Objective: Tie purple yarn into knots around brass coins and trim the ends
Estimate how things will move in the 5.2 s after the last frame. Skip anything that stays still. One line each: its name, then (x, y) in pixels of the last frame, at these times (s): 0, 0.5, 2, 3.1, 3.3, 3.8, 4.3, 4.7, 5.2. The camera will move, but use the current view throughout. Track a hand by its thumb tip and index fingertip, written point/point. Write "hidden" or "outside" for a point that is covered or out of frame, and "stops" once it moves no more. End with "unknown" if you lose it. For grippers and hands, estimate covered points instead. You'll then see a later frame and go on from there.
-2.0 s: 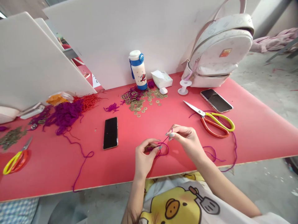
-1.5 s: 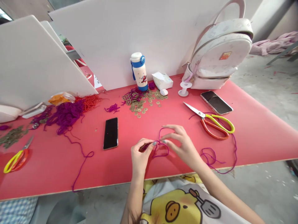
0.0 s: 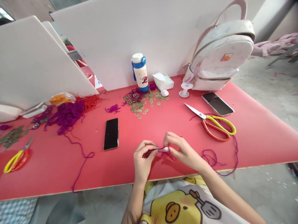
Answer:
brass coins tied with purple yarn: (156, 151) (159, 165) (153, 144) (156, 147) (156, 148) (157, 147) (159, 149) (157, 146) (156, 145)
left hand: (157, 148)/(159, 151) (162, 171)/(160, 174) (153, 143)/(156, 144) (156, 145)/(159, 147) (156, 145)/(159, 148) (158, 144)/(160, 147) (164, 147)/(164, 151) (157, 143)/(159, 147) (158, 145)/(158, 145)
right hand: (163, 146)/(168, 151) (177, 129)/(184, 138) (161, 138)/(160, 144) (162, 137)/(162, 143) (160, 140)/(160, 143) (160, 142)/(160, 144) (162, 149)/(165, 149) (172, 154)/(174, 155) (197, 113)/(189, 120)

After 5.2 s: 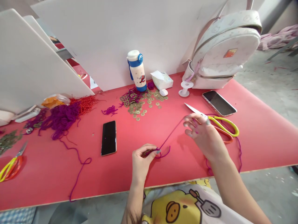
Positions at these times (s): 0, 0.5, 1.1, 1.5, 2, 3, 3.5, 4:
brass coins tied with purple yarn: (156, 152) (153, 147) (153, 144) (154, 147) (160, 155) (154, 151) (153, 149) (157, 150)
left hand: (158, 150)/(158, 151) (156, 145)/(155, 145) (154, 143)/(153, 142) (158, 147)/(156, 146) (163, 155)/(164, 153) (154, 142)/(154, 146) (153, 141)/(152, 146) (162, 151)/(160, 150)
right hand: (200, 118)/(191, 124) (157, 148)/(158, 152) (158, 147)/(157, 151) (164, 139)/(157, 140) (170, 138)/(171, 144) (154, 150)/(158, 158) (159, 152)/(159, 159) (163, 146)/(162, 152)

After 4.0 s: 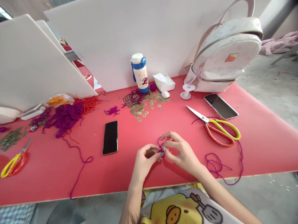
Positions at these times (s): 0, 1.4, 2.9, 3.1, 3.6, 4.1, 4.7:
brass coins tied with purple yarn: (158, 151) (149, 144) (150, 149) (149, 147) (154, 150) (153, 150) (159, 152)
left hand: (162, 152)/(161, 151) (149, 138)/(150, 143) (152, 144)/(152, 150) (152, 144)/(151, 146) (156, 146)/(156, 150) (156, 147)/(156, 151) (160, 152)/(161, 156)
right hand: (164, 147)/(163, 152) (182, 133)/(182, 135) (177, 128)/(173, 130) (174, 135)/(169, 124) (160, 150)/(161, 153) (160, 151)/(160, 154) (160, 146)/(160, 150)

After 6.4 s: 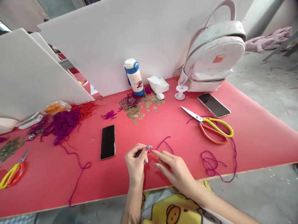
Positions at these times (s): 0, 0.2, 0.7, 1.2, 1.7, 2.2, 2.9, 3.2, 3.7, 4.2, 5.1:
brass coins tied with purple yarn: (147, 150) (149, 152) (156, 151) (158, 151) (158, 154) (157, 156) (159, 158) (157, 156) (152, 150) (152, 150) (156, 153)
left hand: (148, 145)/(149, 150) (152, 146)/(153, 150) (157, 148)/(160, 149) (160, 149)/(163, 151) (157, 151)/(161, 154) (157, 153)/(161, 155) (158, 155)/(162, 158) (158, 154)/(160, 157) (154, 148)/(155, 149) (154, 149)/(152, 148) (158, 151)/(159, 152)
right hand: (156, 163)/(149, 153) (152, 158)/(153, 160) (164, 145)/(163, 153) (167, 142)/(165, 149) (164, 148)/(161, 150) (160, 152)/(161, 152) (169, 165)/(175, 168) (196, 131)/(199, 145) (158, 151)/(158, 153) (158, 152)/(154, 151) (176, 124)/(172, 130)

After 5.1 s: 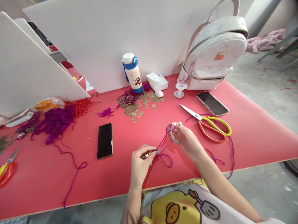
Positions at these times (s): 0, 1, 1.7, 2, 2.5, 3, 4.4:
brass coins tied with purple yarn: (155, 152) (150, 153) (148, 149) (158, 155) (155, 158) (156, 167) (153, 149)
left hand: (157, 150)/(158, 151) (151, 147)/(151, 150) (150, 146)/(152, 149) (158, 154)/(161, 158) (159, 153)/(159, 158) (163, 174)/(160, 176) (152, 148)/(156, 147)
right hand: (177, 122)/(172, 129) (176, 133)/(170, 133) (156, 151)/(157, 159) (158, 143)/(160, 152) (157, 158)/(161, 159) (179, 126)/(188, 139) (162, 142)/(161, 148)

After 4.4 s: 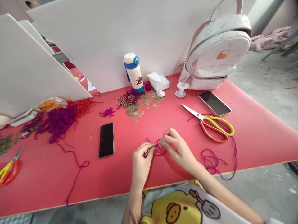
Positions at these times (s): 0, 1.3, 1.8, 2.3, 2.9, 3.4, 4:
brass coins tied with purple yarn: (154, 148) (156, 151) (156, 152) (157, 153) (153, 150) (150, 148) (148, 151)
left hand: (153, 147)/(157, 146) (155, 149)/(160, 150) (156, 150)/(160, 151) (158, 151)/(160, 155) (154, 148)/(157, 150) (150, 147)/(150, 147) (150, 149)/(150, 150)
right hand: (163, 141)/(162, 148) (162, 143)/(161, 143) (160, 147)/(160, 149) (159, 149)/(162, 151) (175, 145)/(179, 158) (169, 135)/(167, 134) (155, 153)/(154, 158)

